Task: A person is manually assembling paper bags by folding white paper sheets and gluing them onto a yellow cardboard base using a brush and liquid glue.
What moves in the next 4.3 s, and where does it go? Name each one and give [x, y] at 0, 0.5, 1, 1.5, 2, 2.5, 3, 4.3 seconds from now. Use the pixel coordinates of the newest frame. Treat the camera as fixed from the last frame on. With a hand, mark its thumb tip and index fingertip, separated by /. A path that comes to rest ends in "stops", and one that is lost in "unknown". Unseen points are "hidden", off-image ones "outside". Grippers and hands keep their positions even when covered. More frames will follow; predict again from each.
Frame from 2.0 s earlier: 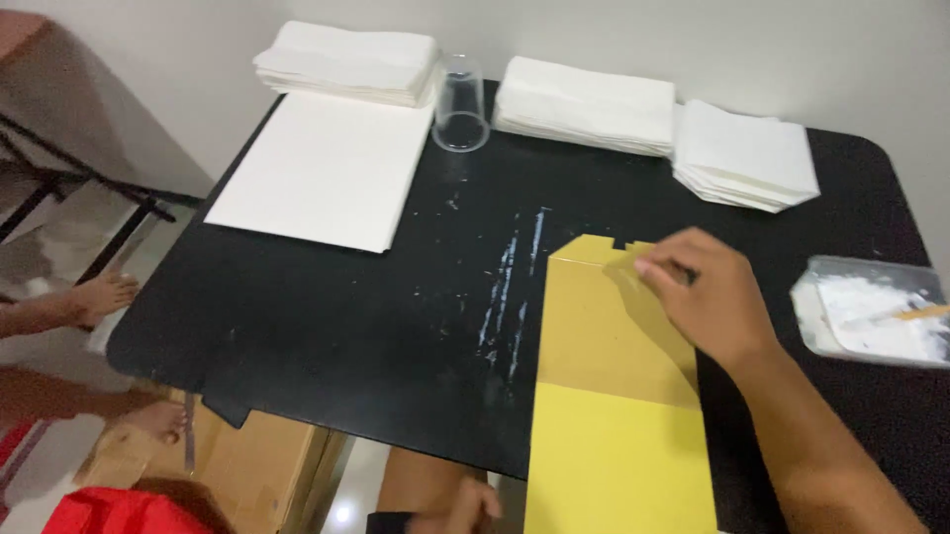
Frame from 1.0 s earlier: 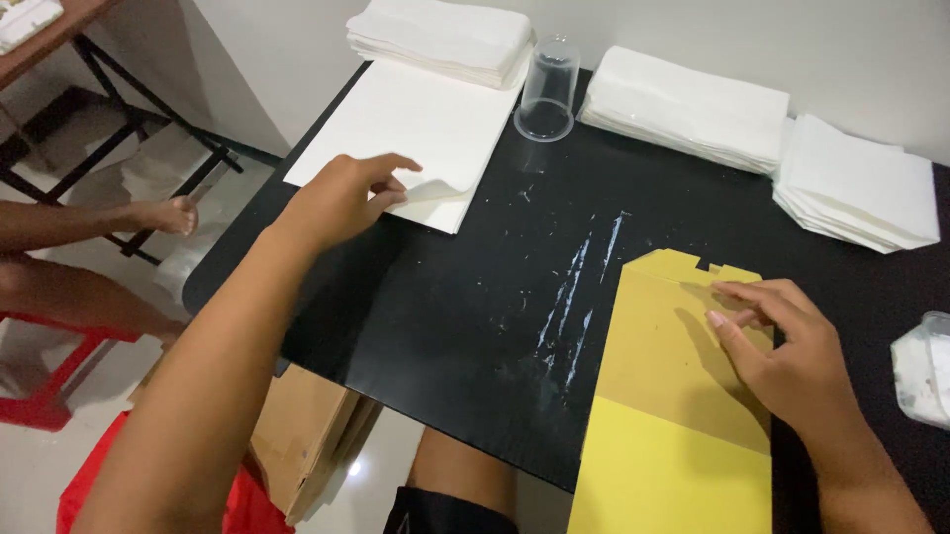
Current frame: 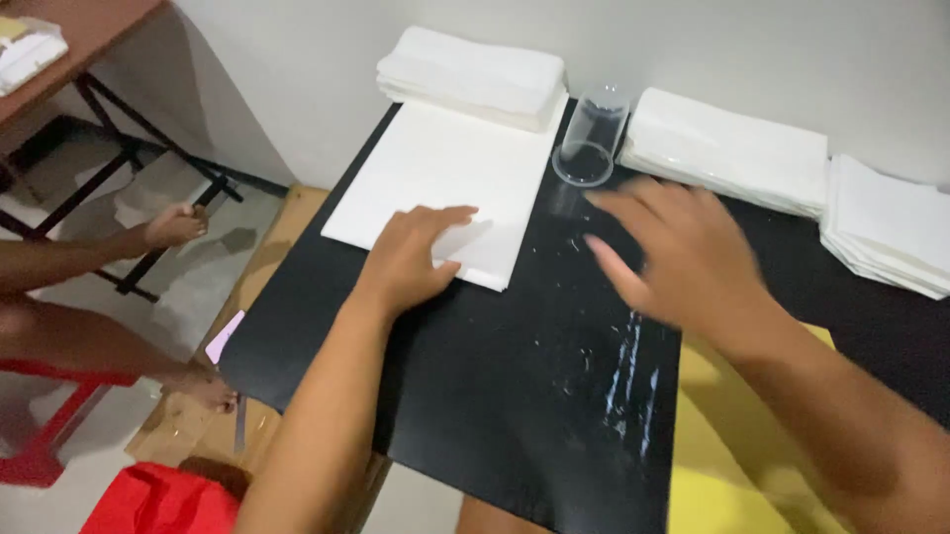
white paper sheet: [450, 181] [434, 176] [439, 171] [398, 166] [547, 223] outside outside outside
yellow cardboard template: [757, 467] [757, 467] [757, 467] [757, 467] [757, 467] [757, 467] [757, 467] [782, 530]
left hand: [449, 264]/[473, 214] [444, 263]/[466, 220] [429, 232]/[458, 205] [379, 229]/[367, 187] [432, 264]/[404, 247] [760, 503]/[809, 488] outside [807, 378]/[811, 320]
right hand: [593, 247]/[594, 198] [521, 140]/[482, 91] [515, 111]/[505, 112] [530, 116]/[515, 118] [584, 298]/[546, 221] unknown

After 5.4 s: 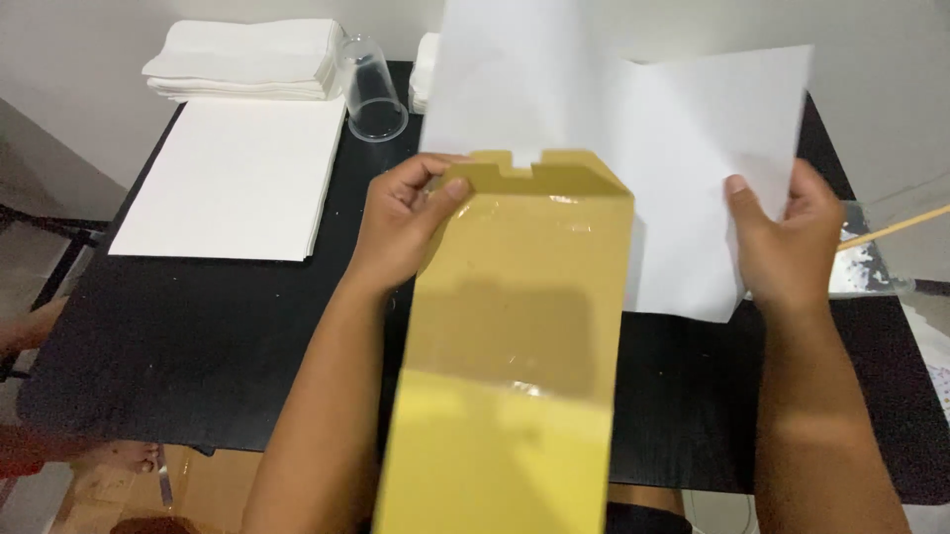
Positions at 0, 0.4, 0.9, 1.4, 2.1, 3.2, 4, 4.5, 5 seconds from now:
white paper sheet: [623, 171] [580, 224] [560, 249] [552, 251] [537, 251] stops
yellow cardboard template: [508, 371] [516, 330] [531, 344] [532, 347] [535, 343] [538, 338] stops
left hand: [464, 186]/[468, 186] [444, 174]/[450, 186] [482, 198]/[489, 198] [498, 220]/[504, 194] [500, 212]/[506, 203] [501, 213]/[501, 204] [495, 208]/[491, 211] [493, 214]/[489, 214] [488, 225]/[484, 203]
right hand: [735, 181]/[743, 165] [679, 212]/[680, 192] [659, 225]/[681, 182] [662, 240]/[645, 228] [610, 259]/[594, 228] [616, 250]/[607, 217] [609, 246]/[605, 215] stops

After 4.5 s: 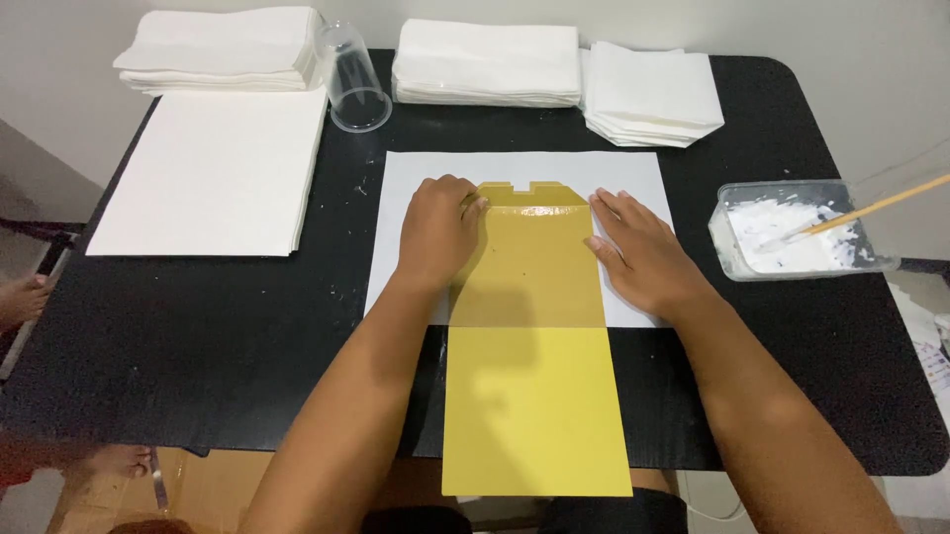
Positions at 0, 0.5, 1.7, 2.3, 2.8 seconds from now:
left hand: [478, 203]/[474, 204] [473, 215]/[469, 192] [544, 264]/[533, 211] stops
right hand: [592, 233]/[591, 201] [589, 236]/[591, 201] [618, 220]/[649, 179] [651, 220]/[716, 170] [655, 225]/[679, 159]

